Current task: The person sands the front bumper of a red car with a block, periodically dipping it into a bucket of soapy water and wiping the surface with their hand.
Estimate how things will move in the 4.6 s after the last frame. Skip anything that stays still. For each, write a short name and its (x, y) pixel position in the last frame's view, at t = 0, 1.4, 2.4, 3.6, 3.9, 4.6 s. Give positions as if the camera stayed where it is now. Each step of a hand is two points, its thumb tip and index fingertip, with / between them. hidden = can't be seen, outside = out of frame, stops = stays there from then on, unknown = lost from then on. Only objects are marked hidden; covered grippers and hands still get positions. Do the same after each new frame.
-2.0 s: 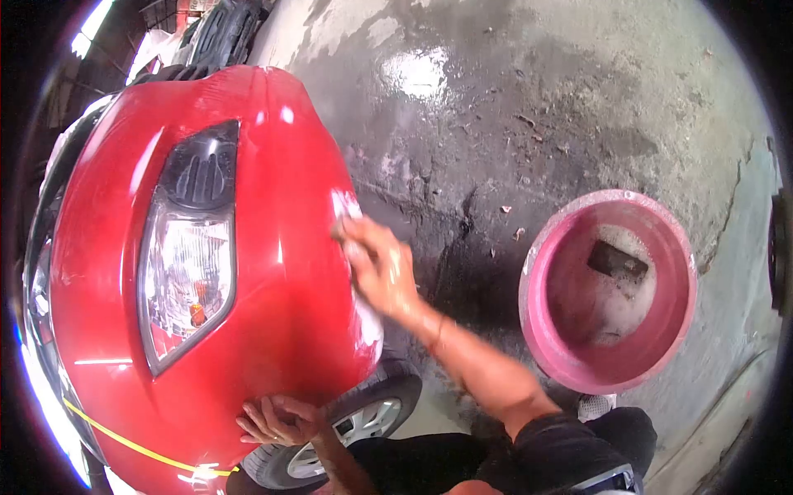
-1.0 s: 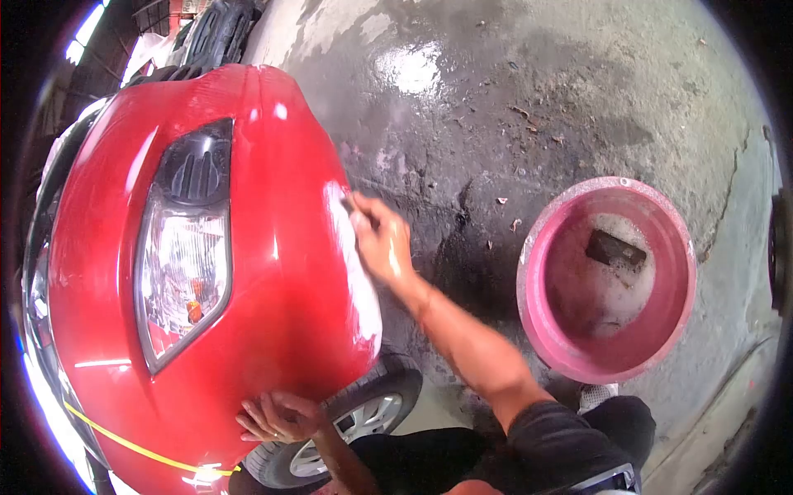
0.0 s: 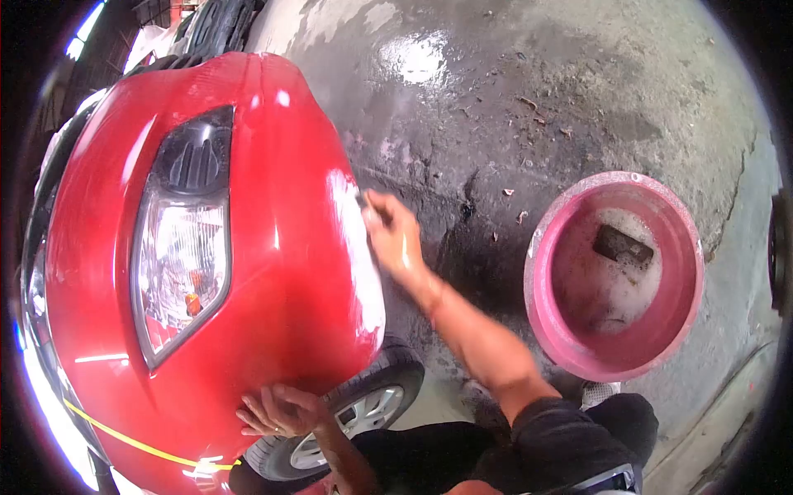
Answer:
sanding block wrapped in sandpaper: (364, 202) (367, 251) (355, 275) (381, 278) (382, 256) (376, 254)
right hand: (369, 213)/(370, 200) (372, 265)/(368, 250) (357, 291)/(354, 273) (382, 291)/(383, 276) (381, 277)/(386, 263) (373, 270)/(379, 252)

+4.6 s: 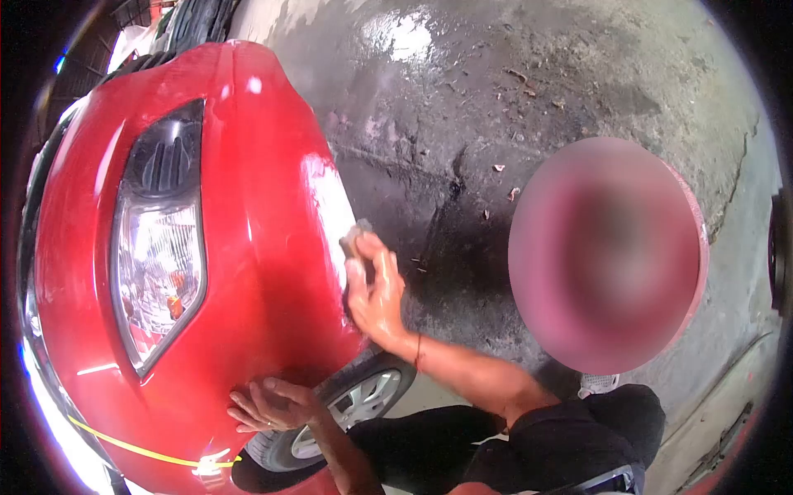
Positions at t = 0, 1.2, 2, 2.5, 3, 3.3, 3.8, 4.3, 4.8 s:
sanding block wrapped in sandpaper: (357, 240) (353, 203) (380, 295) (363, 250) (359, 305) (350, 315) (356, 224) (501, 293) (599, 287)
left hand: (263, 383)/(248, 383) (273, 374)/(261, 374) (272, 385)/(267, 383) (274, 384)/(266, 381) (271, 384)/(263, 382) (271, 384)/(264, 382) (275, 384)/(268, 383) (308, 424)/(295, 424) (424, 405)/(418, 395)
right hand: (354, 258)/(360, 238) (350, 207)/(354, 198) (375, 292)/(378, 280) (361, 258)/(367, 239) (364, 314)/(365, 298) (354, 326)/(359, 308) (354, 227)/(355, 210) (472, 285)/(467, 266) (592, 293)/(575, 248)

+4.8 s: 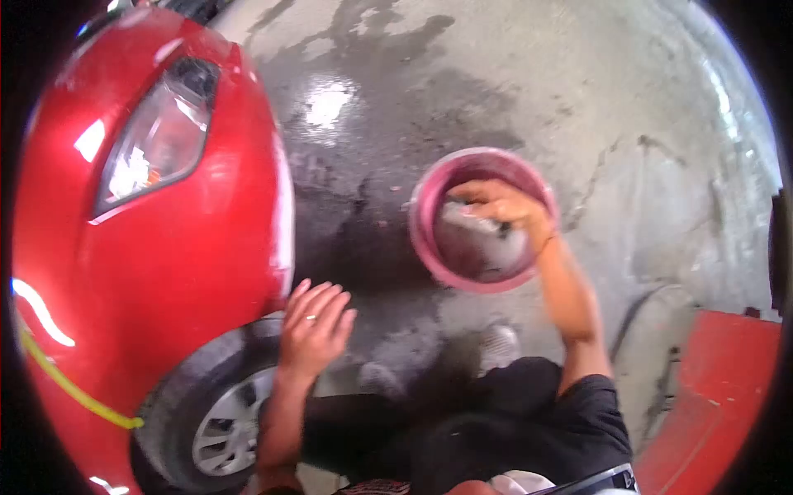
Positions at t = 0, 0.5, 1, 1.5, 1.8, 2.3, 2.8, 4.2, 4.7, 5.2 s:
sanding block wrapped in sandpaper: (471, 218) (490, 164) (491, 169) (488, 168) (488, 169) (497, 165) (495, 168) (488, 192) stops
left hand: (350, 312)/(345, 297) (298, 222)/(295, 187) (293, 221)/(285, 208) (360, 232)/(356, 230) (493, 236)/(492, 233) (475, 234)/(486, 232) (293, 165)/(283, 124) (299, 184)/(285, 175) (291, 195)/(282, 193) (303, 203)/(292, 203)
right hand: (466, 216)/(451, 199) (495, 170)/(488, 151) (496, 178)/(487, 148) (496, 178)/(487, 149) (495, 181)/(489, 158) (502, 176)/(493, 146) (500, 175)/(493, 157) (500, 200)/(493, 189) (501, 202)/(496, 195) (506, 205)/(502, 202)

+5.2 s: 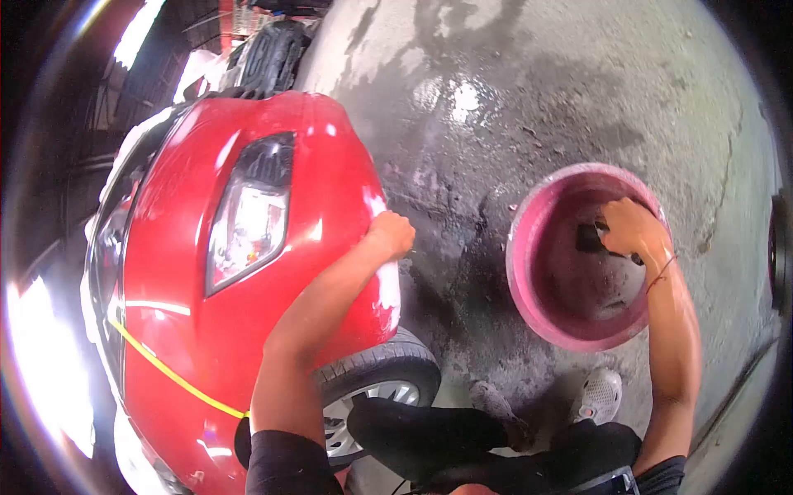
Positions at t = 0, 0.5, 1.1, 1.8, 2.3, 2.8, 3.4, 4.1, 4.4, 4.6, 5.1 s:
sanding block wrapped in sandpaper: (600, 226) (576, 249) (479, 244) (458, 193) (405, 187) (427, 159) (412, 168) (415, 169) (417, 167) (413, 167) (417, 180)
left hand: (404, 244)/(396, 243) (501, 270)/(500, 255) (466, 238)/(482, 240) (452, 225)/(418, 177) (404, 190)/(396, 189) (419, 164)/(440, 175) (411, 188)/(428, 175) (405, 190)/(417, 169) (415, 193)/(427, 169) (405, 189)/(414, 162) (420, 192)/(414, 167)
right hand: (615, 239)/(613, 232) (572, 240)/(561, 227) (445, 242)/(471, 238) (434, 162)/(449, 182) (413, 164)/(409, 175) (440, 157)/(441, 127) (418, 180)/(429, 154) (420, 189)/(429, 160) (417, 190)/(426, 161) (421, 191)/(423, 161) (428, 189)/(426, 163)

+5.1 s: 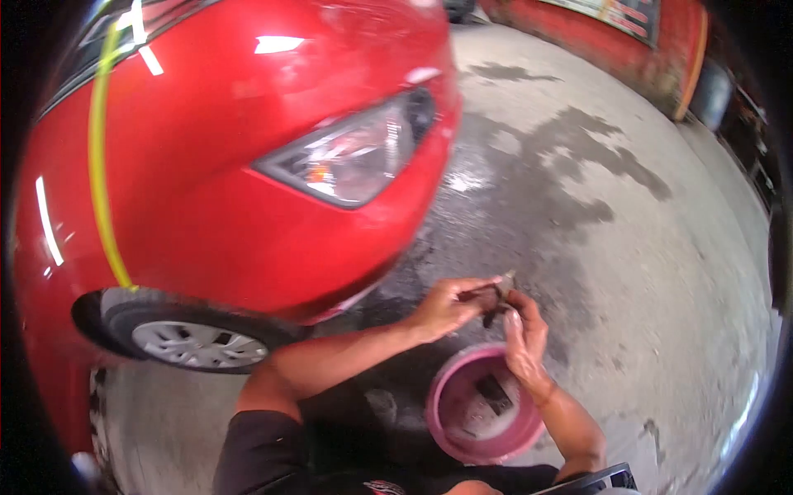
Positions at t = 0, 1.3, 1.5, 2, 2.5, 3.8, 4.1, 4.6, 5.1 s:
sanding block wrapped in sandpaper: (494, 297) hidden hidden hidden (413, 273) (426, 264) (408, 269) (388, 279) (398, 261)
left hand: (491, 308)/(496, 281) (465, 332)/(476, 305) (407, 275)/(404, 264) (265, 260)/(234, 225) (278, 257)/(230, 227) unknown
right hand: (500, 316)/(508, 295) (509, 363)/(506, 355) (526, 346)/(526, 335) (519, 310)/(525, 309) (428, 264)/(421, 261) (433, 261)/(426, 254) (417, 263)/(409, 256) (389, 277)/(380, 278) (390, 262)/(384, 261)

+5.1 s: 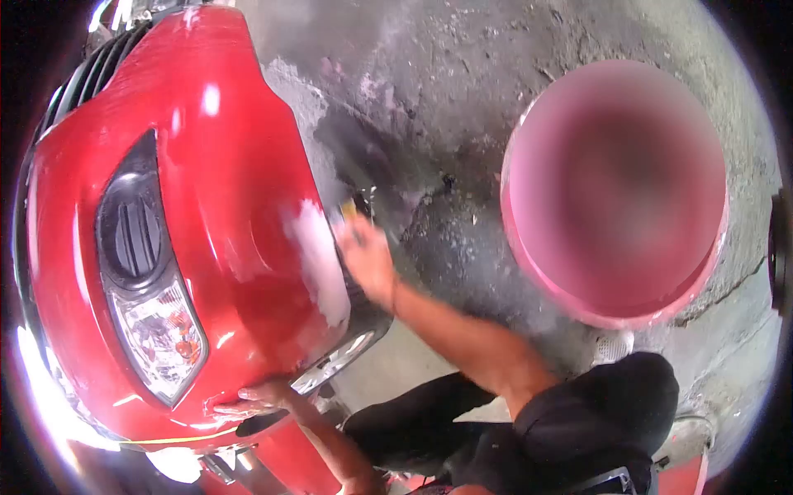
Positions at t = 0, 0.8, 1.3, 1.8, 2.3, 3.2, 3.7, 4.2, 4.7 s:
sanding block wrapped in sandpaper: (347, 219) (350, 247) (345, 236) (329, 199) (353, 251) (339, 201) (353, 261) (335, 209) (346, 223)
right hand: (336, 235)/(334, 236) (346, 258)/(351, 234) (341, 251)/(346, 226) (323, 214)/(327, 196) (344, 246)/(341, 245) (334, 214)/(334, 204) (343, 263)/(349, 240) (326, 235)/(331, 215) (335, 238)/(339, 227)

